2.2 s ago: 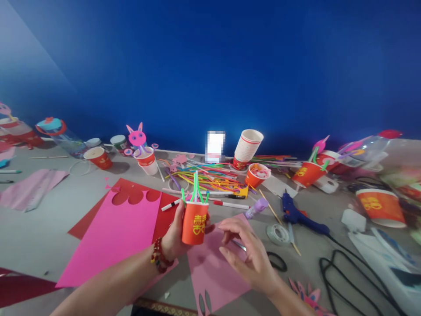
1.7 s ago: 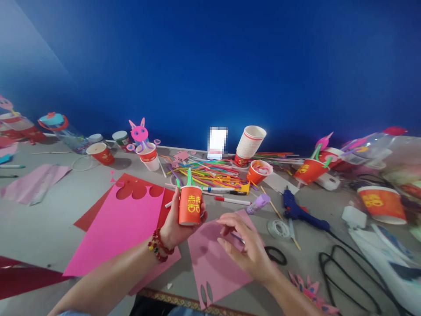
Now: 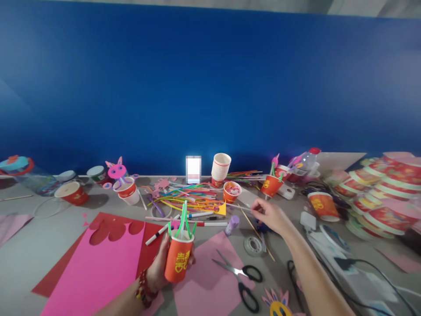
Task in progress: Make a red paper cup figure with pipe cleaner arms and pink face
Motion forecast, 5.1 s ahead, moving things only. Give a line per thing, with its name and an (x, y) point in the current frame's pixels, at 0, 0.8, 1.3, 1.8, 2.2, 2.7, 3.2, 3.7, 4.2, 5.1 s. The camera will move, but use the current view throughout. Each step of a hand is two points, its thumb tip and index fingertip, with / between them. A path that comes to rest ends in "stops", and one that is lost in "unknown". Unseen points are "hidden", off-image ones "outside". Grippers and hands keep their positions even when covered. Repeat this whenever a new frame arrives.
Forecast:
red paper cup with green pipe cleaners: (178, 256) (178, 258) (247, 303) (283, 283) (262, 284) (175, 291) (172, 249) (144, 231) (134, 241) (172, 262)
translucent white straw: (245, 203) (269, 192) (277, 154) (304, 147) (322, 132) (225, 259) (204, 263) (190, 264) (187, 249) (188, 269)
left hand: (170, 231)/(191, 243) (166, 233)/(189, 248) (231, 279)/(262, 285) (266, 266)/(292, 259) (248, 269)/(272, 255) (139, 284)/(190, 262) (156, 227)/(182, 228) (124, 220)/(151, 213) (101, 231)/(144, 219) (158, 233)/(191, 244)
right hand: (252, 211)/(254, 213) (285, 191)/(286, 187) (293, 184)/(300, 180) (300, 181)/(308, 180) (326, 174)/(336, 171) (233, 251)/(230, 252) (226, 268)/(219, 265) (222, 274)/(215, 277) (214, 256)/(210, 261) (197, 247)/(193, 247)

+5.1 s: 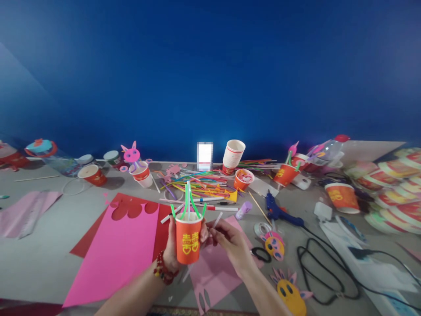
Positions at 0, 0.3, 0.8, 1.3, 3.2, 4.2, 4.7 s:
red paper cup with green pipe cleaners: (188, 239) (184, 218) (188, 235) (197, 250) (190, 204) stops
translucent white straw: (203, 246) (225, 227) (218, 240) (209, 276) hidden hidden hidden
blue hot glue gun: (278, 212) (278, 212) (278, 212) (278, 212) (292, 266) (229, 255) (229, 254)
left hand: (174, 213)/(205, 224) (174, 204)/(191, 205) (172, 214)/(198, 218) (179, 233)/(210, 244) (177, 191)/(193, 190) (178, 192)/(197, 188) (178, 192)/(197, 188)
right hand: (211, 228)/(206, 227) (228, 221)/(223, 220) (219, 225)/(216, 238) (210, 235)/(212, 250) (274, 245)/(266, 242) (233, 255)/(229, 257) (233, 252)/(234, 260)

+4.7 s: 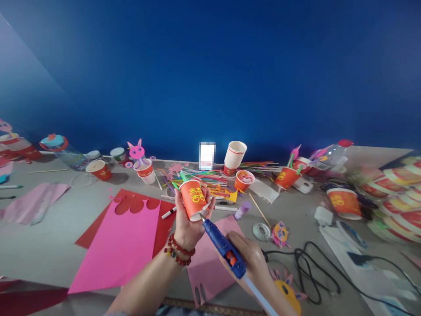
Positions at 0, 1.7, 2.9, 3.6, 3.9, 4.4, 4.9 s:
red paper cup with green pipe cleaners: (193, 199) (190, 201) (201, 225) (190, 203) stops
translucent white straw: hidden hidden (226, 259) (212, 242) stops
blue hot glue gun: (225, 248) (271, 239) (293, 227) stops
left hand: (179, 189)/(198, 186) (177, 190)/(195, 187) (177, 202)/(204, 203) (176, 193)/(194, 192) (175, 194)/(194, 191) (172, 194)/(192, 189) (171, 196)/(190, 187)
right hand: (229, 248)/(230, 255) (259, 237)/(261, 232) (217, 222)/(220, 215) (215, 248)/(206, 241) stops

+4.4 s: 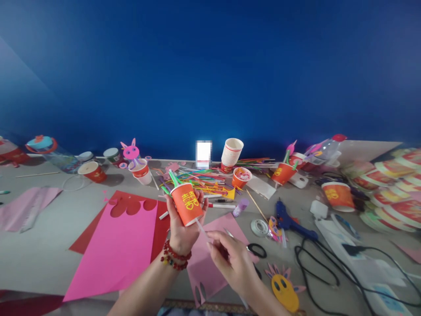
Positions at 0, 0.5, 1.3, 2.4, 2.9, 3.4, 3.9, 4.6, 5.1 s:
red paper cup with green pipe cleaners: (187, 204) (186, 203) (188, 203) (189, 205) (190, 206) (190, 206) (192, 206) stops
translucent white straw: (210, 243) (211, 243) (212, 244) (222, 254) (222, 258) (223, 260) (228, 264) stops
right hand: (212, 246)/(205, 239) (213, 245)/(205, 238) (215, 241)/(206, 237) (210, 241)/(211, 243) (209, 238)/(214, 246) (208, 239)/(212, 244) (208, 229)/(207, 244) (208, 228)/(208, 243) (208, 228)/(204, 241)

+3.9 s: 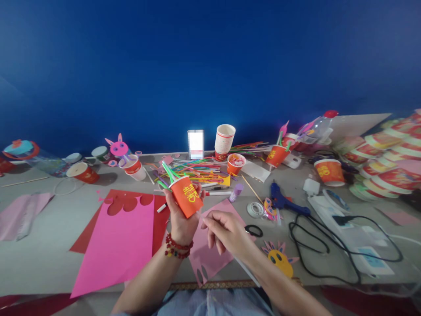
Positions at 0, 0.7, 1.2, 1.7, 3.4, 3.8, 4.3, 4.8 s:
red paper cup with green pipe cleaners: (187, 197) (188, 197) (188, 199) (188, 198) hidden (188, 222) (187, 225) (200, 233)
translucent white straw: (224, 247) (224, 248) (224, 249) (224, 249) (211, 248) (206, 259) (200, 267) (202, 277)
right hand: (203, 217)/(204, 231) (204, 216)/(205, 230) (203, 216)/(201, 228) (202, 218)/(203, 231) (201, 235)/(203, 239) (200, 237)/(201, 245) (211, 233)/(208, 238) (191, 189)/(199, 193)

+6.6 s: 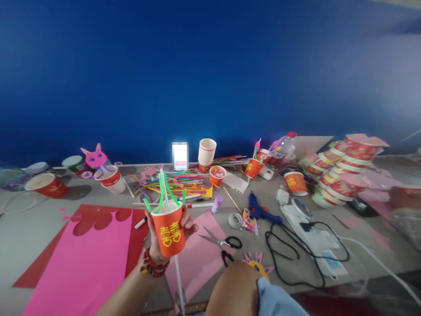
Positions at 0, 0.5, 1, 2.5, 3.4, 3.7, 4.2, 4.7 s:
red paper cup with green pipe cleaners: (169, 229) (167, 228) (161, 222) (162, 207) (172, 204) (180, 206) (185, 209) (186, 209)
translucent white straw: (180, 285) (177, 284) (171, 282) (182, 271) (175, 277) (170, 283) (170, 289) (169, 286)
black-handled scissors: (222, 245) (222, 245) (222, 245) (219, 245) (215, 253) (208, 248) (206, 247) (204, 245)
left hand: (148, 209)/(179, 206) (175, 203)/(183, 196) (144, 203)/(170, 200) (151, 197)/(167, 192) (162, 190)/(181, 193) (170, 187)/(189, 196) (176, 188)/(197, 200) (176, 188)/(199, 201)

